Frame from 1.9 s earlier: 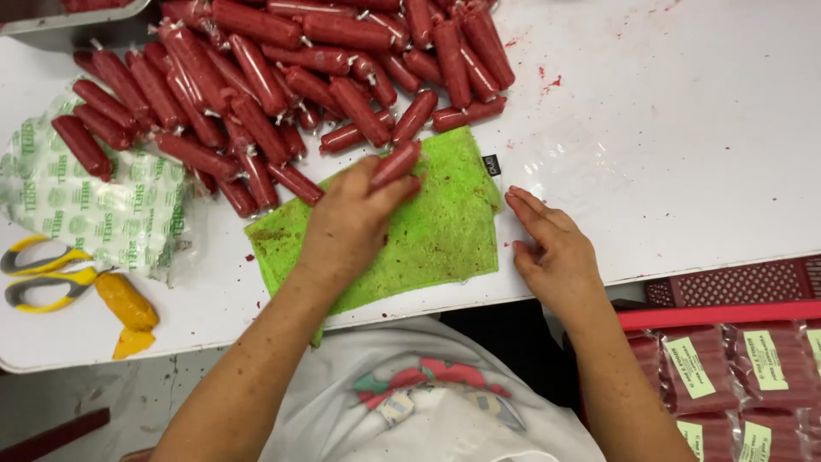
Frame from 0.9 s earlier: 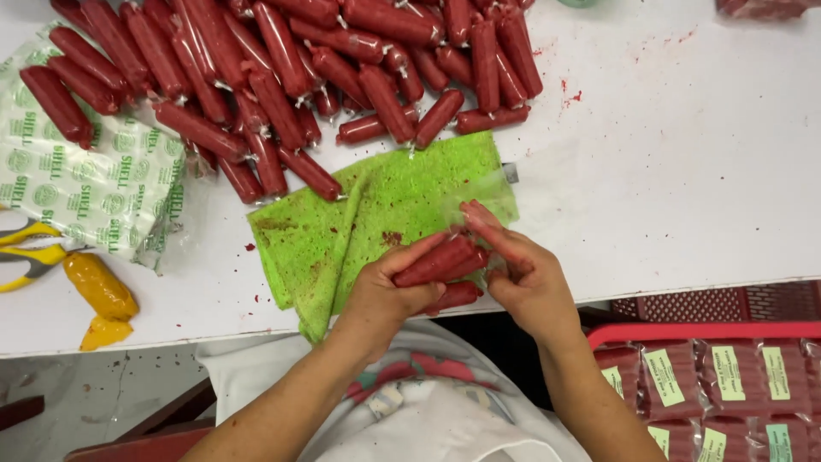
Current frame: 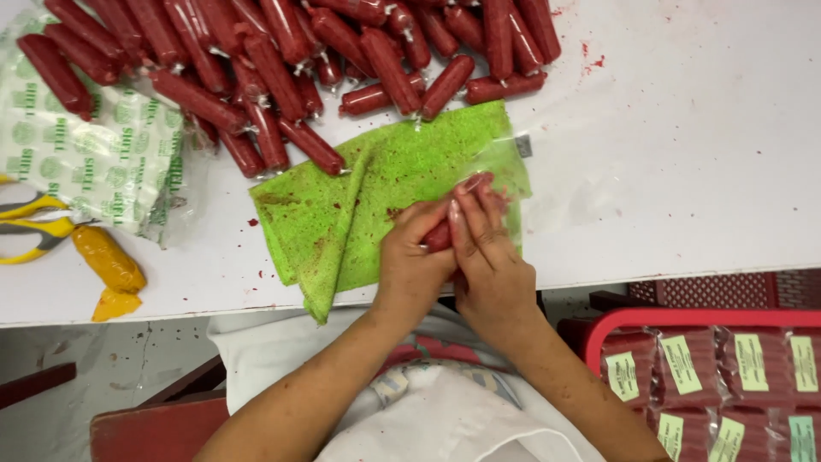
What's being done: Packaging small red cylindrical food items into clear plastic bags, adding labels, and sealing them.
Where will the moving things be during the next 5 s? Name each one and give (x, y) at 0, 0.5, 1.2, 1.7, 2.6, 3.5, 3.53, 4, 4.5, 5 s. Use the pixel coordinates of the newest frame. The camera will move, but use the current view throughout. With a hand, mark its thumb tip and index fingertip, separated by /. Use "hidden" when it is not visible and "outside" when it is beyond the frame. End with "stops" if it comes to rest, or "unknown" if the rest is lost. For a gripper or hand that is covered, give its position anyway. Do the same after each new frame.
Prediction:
clear plastic bag: (526, 186) (477, 174) (462, 169) (432, 157) (428, 176) (474, 164) (474, 164) (443, 213) (444, 200) (463, 202)
bunch of red sausages: (455, 221) (451, 210) (468, 170) (439, 157) (448, 167) (488, 145) (488, 145) (447, 197) (447, 186) (468, 186)
left hand: (478, 236)/(459, 196) (437, 271)/(449, 215) (457, 231)/(463, 176) (427, 179)/(425, 182) (351, 241)/(345, 209) (401, 209)/(376, 184) (402, 196)/(378, 178) (410, 279)/(397, 289) (444, 245)/(459, 206) (442, 209)/(448, 188)
right hand: (463, 249)/(447, 206) (437, 267)/(408, 216) (499, 164)/(506, 129) (467, 172)/(464, 134) (486, 188)/(495, 125) (528, 208)/(572, 107) (483, 226)/(514, 132) (407, 235)/(403, 211) (480, 269)/(464, 261) (451, 280)/(446, 275)

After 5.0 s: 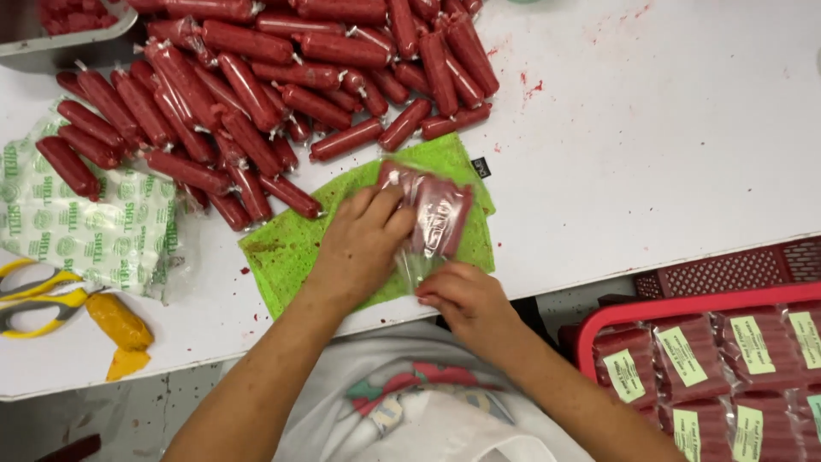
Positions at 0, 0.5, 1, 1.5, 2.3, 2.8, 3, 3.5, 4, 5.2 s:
clear plastic bag: (426, 225) (411, 243) (415, 240) (415, 240) (411, 235) (424, 231) (422, 229) (414, 230) (421, 224) (425, 265)
bunch of red sausages: (426, 209) (435, 232) (436, 229) (436, 229) (426, 226) (436, 221) (439, 219) (434, 236) (424, 227) (426, 269)
pale green paper label: hidden outside outside outside (261, 292) (432, 226) (437, 210) (437, 238) hidden hidden
left hand: (408, 233)/(409, 213) (302, 282)/(306, 260) unknown
right hand: (421, 297)/(416, 292) (432, 198)/(415, 172) outside outside (434, 292)/(419, 175) (443, 278)/(419, 173) (442, 242)/(410, 150) (402, 187)/(398, 180) (482, 257)/(465, 144) (431, 278)/(433, 193)

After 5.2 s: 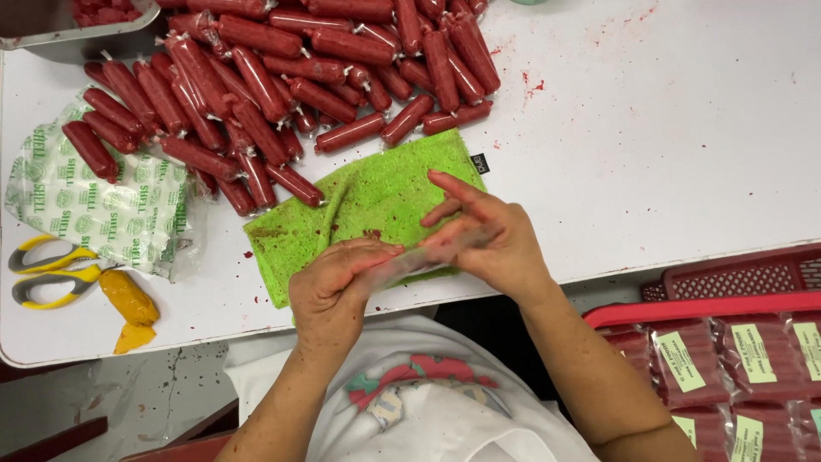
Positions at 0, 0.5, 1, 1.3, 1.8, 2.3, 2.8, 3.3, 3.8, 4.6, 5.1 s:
clear plastic bag: (423, 254) (420, 251) (418, 254) (416, 251) (413, 250) (414, 251) (419, 253) (410, 248) (415, 245) (392, 267) (383, 243)
bunch of red sausages: (423, 257) (423, 253) (421, 257) (418, 255) (417, 255) (419, 254) (417, 249) (417, 252) (410, 247) (430, 259) (405, 248)
left hand: (390, 268)/(393, 262) (381, 261)/(385, 252) (377, 263)/(381, 262) (380, 260)/(384, 256) (378, 256)/(381, 257) (387, 257)/(385, 257) (418, 274)/(414, 246) (453, 249)/(441, 237) (490, 265)/(461, 214) (488, 255)/(478, 247) (427, 180)/(461, 185)
right hand: (426, 262)/(430, 181) (466, 277)/(497, 156) (794, 233)/outside (469, 252)/(501, 170) (501, 174)/(491, 154) (444, 266)/(447, 230) (428, 275)/(430, 243) (436, 278)/(432, 209) (434, 267)/(433, 202) (431, 270)/(444, 257) (438, 272)/(431, 225)

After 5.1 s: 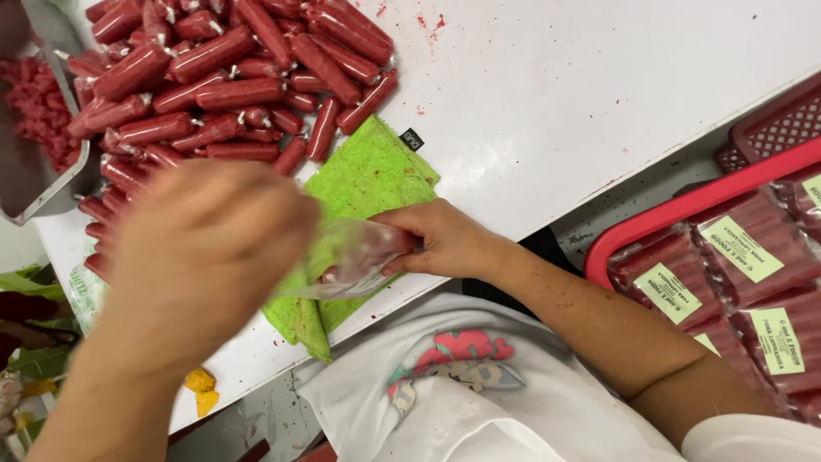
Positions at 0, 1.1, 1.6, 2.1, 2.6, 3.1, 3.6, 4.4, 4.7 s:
green cloth: (353, 205) (353, 205) (353, 205) (353, 205) (353, 205) (353, 205) (353, 205) (352, 235) (363, 240)
clear plastic bag: (349, 257) (357, 296) (363, 284) (368, 292) (361, 278) outside outside hidden hidden
bunch of red sausages: (369, 254) (353, 301) (365, 288) (380, 305) (361, 280) outside outside hidden hidden
left hand: (284, 223)/(313, 216) (283, 323)/(301, 310) (248, 314)/(202, 303) (359, 390)/(317, 401) (373, 296)/(356, 261) unknown
right hand: (388, 276)/(365, 233) (402, 273)/(399, 262) (390, 265)/(397, 249) (387, 274)/(377, 192) (373, 287)/(363, 189) outside outside (348, 193)/(324, 172) (397, 265)/(356, 225)

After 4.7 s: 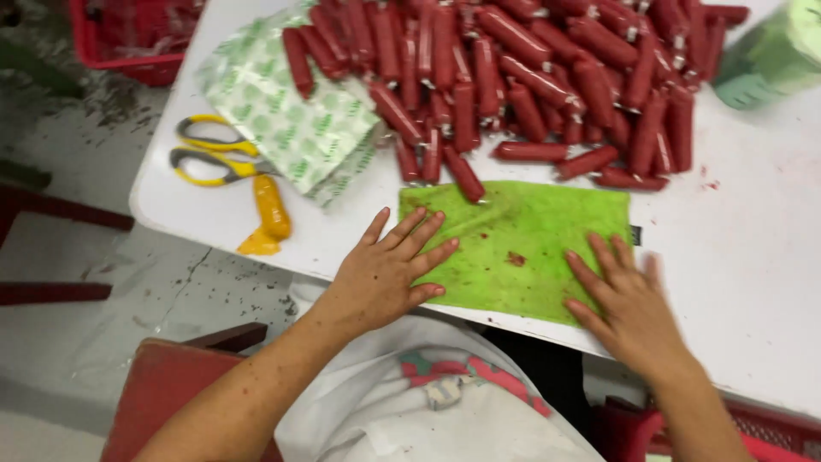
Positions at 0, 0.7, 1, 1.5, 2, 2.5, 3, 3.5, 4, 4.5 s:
clear plastic bag: hidden (332, 119) (392, 170) (638, 277) (681, 274) (701, 274) (708, 270) (723, 262) (736, 267) (736, 267)
bunch of red sausages: hidden hidden hidden hidden (632, 130) (581, 243) (605, 240) (617, 248) (617, 248) (608, 212)
left hand: (440, 291)/(456, 243) (319, 156)/(315, 149) (362, 295)/(390, 175) (683, 275)/(638, 227) (655, 173)/(664, 155) (563, 154)/(572, 149) (599, 257)/(591, 245) (551, 280)/(560, 217) (639, 193)/(685, 155) (590, 232)/(633, 211)
right hand: (570, 306)/(569, 251) (299, 155)/(292, 159) (398, 235)/(386, 227) (710, 265)/(709, 254) (612, 317)/(621, 303) (645, 316)/(639, 307) (665, 315)/(642, 299) (668, 315)/(656, 290) (672, 309)/(664, 293) (661, 317)/(664, 286)

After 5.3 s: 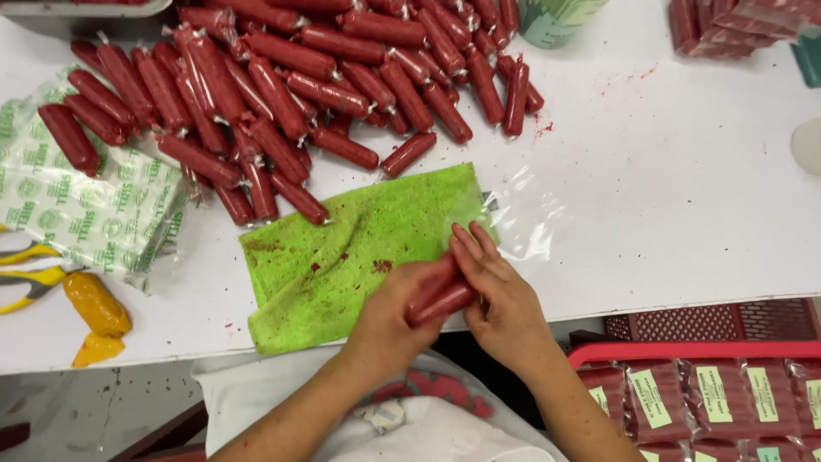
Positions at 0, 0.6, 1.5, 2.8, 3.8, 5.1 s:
clear plastic bag: (507, 221) (538, 226) (502, 220) (450, 220) (430, 246) (450, 247)
bunch of red sausages: (443, 293) (447, 277) (442, 273) (464, 219) (445, 236) (459, 237)
red sausage: (516, 98) (516, 98) (516, 98) (516, 98) (522, 81) (412, 268)
left hand: (442, 315)/(449, 263) (471, 294)/(472, 254) (475, 290)/(454, 246) (431, 262)/(443, 222) (335, 287)/(352, 239) (376, 299)/(383, 291)
right hand: (488, 302)/(452, 242) (474, 295)/(462, 240) (487, 291)/(460, 246) (517, 210)/(511, 191) (521, 93)/(538, 44) (520, 195)/(471, 155)

